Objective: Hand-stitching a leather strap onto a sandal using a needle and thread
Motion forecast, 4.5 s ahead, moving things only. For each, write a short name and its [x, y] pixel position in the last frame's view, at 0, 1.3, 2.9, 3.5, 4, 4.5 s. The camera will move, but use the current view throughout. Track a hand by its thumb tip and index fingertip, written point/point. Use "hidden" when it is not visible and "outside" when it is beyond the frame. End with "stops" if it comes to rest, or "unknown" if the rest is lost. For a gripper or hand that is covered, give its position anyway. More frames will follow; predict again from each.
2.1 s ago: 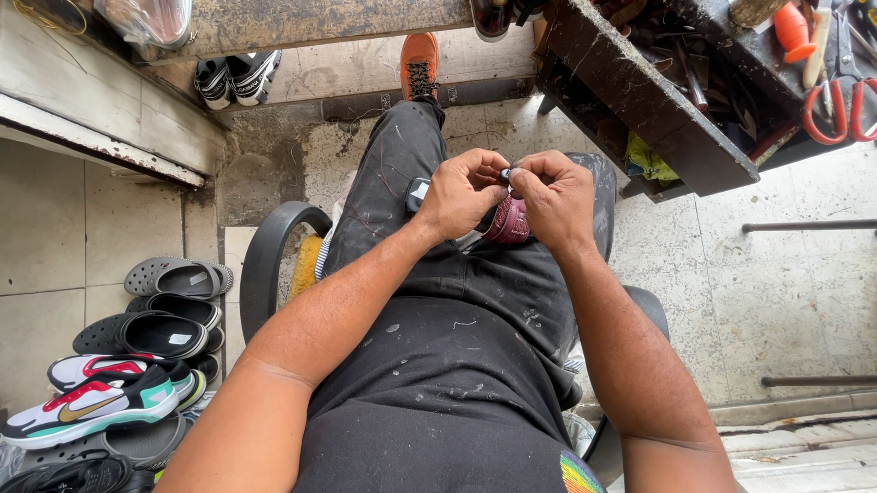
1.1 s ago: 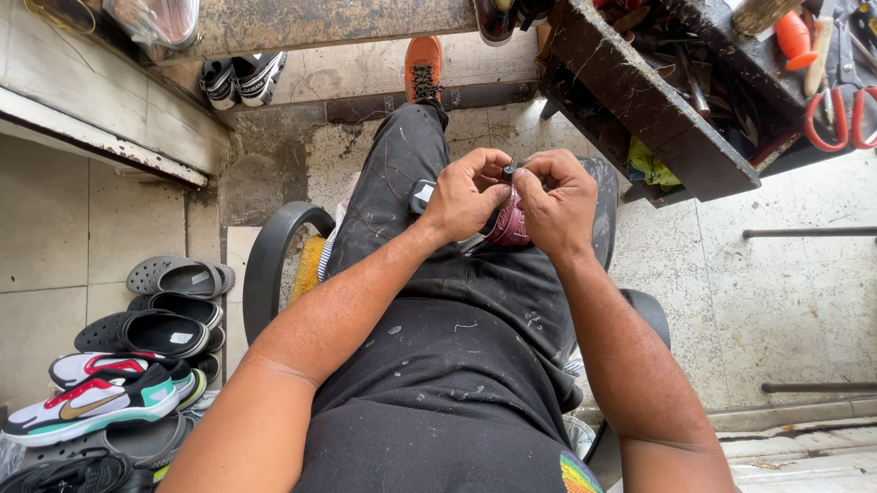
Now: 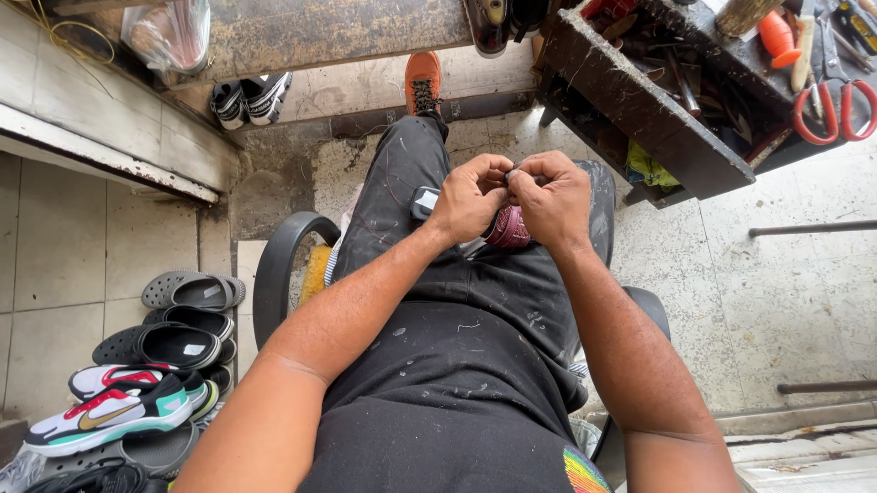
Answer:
wooden-handled stitching awl: [510, 175] hidden [657, 112] [694, 140] [720, 160] [571, 213]
thin reddish sewing thread: [508, 193] [512, 183] [511, 111] [497, 122] [388, 215] [388, 215]
left hand: [512, 193]/[520, 170] [501, 190]/[514, 176] [467, 104]/[466, 124] [478, 125]/[471, 135] [483, 198]/[493, 168] [499, 226]/[509, 189]
right hand: [518, 175]/[516, 178] [522, 167]/[522, 170] [638, 116]/[651, 97] unknown

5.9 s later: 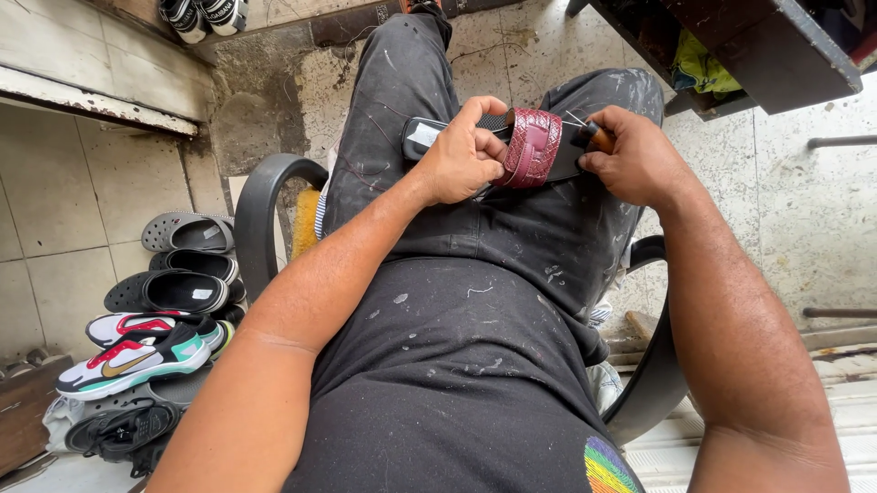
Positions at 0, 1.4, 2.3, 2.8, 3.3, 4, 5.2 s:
left hand: [498, 173]/[506, 110] [531, 142]/[526, 105] [529, 156]/[544, 125] [531, 165]/[534, 106] [526, 176]/[544, 141] [527, 186]/[536, 165] [528, 152]/[533, 128]

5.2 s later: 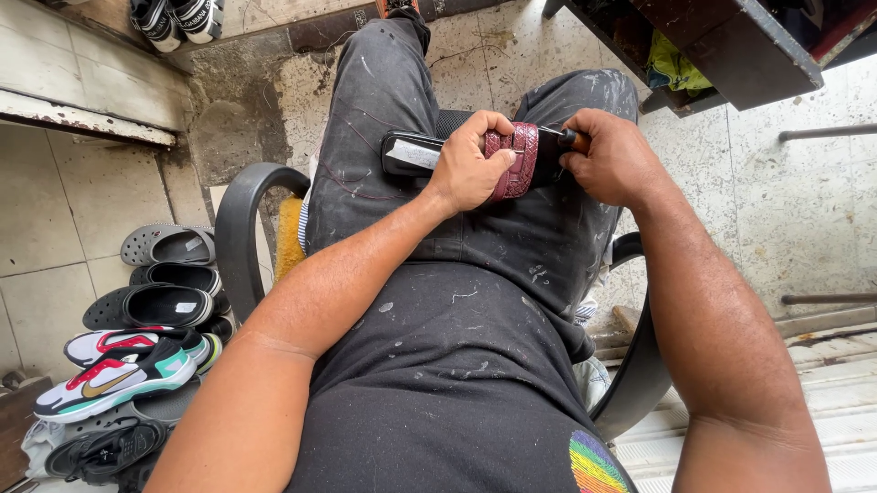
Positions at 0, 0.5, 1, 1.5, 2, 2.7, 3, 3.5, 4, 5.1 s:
left hand: [507, 153]/[512, 129] [510, 151]/[513, 125] [491, 157]/[490, 111] [484, 169]/[485, 120] [475, 173]/[481, 116] [481, 173]/[486, 105] [486, 172]/[503, 120] [485, 174]/[501, 148] [471, 185]/[501, 156] [485, 167]/[500, 105]

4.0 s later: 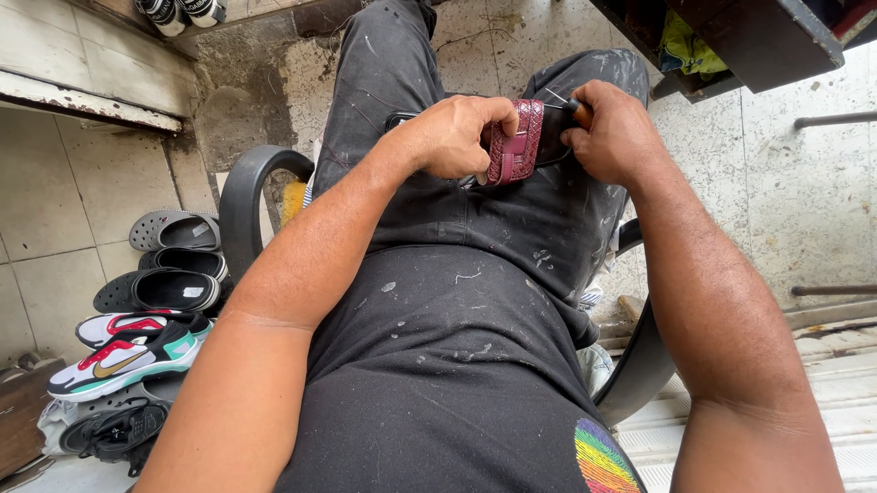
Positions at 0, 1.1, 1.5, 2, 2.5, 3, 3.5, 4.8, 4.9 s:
black sandal with maroon leather strap: [502, 141] [501, 135] [501, 137] [491, 113] stops
wooden-handled stitching awl: [578, 111] [579, 111] [581, 112] [605, 81] [528, 146] [530, 144] [526, 144] stops
left hand: [477, 169]/[508, 139] [491, 151]/[508, 86] [490, 155]/[504, 101] [484, 124]/[483, 80] [484, 121]/[484, 84] [487, 128]/[485, 83] stops
right hand: [571, 138]/[576, 115] [572, 138]/[575, 114] [573, 138]/[579, 113] [595, 97]/[594, 91] [527, 164]/[523, 138] [530, 162]/[525, 136] [529, 160]/[525, 138] [523, 155]/[521, 138] [523, 156]/[521, 139]

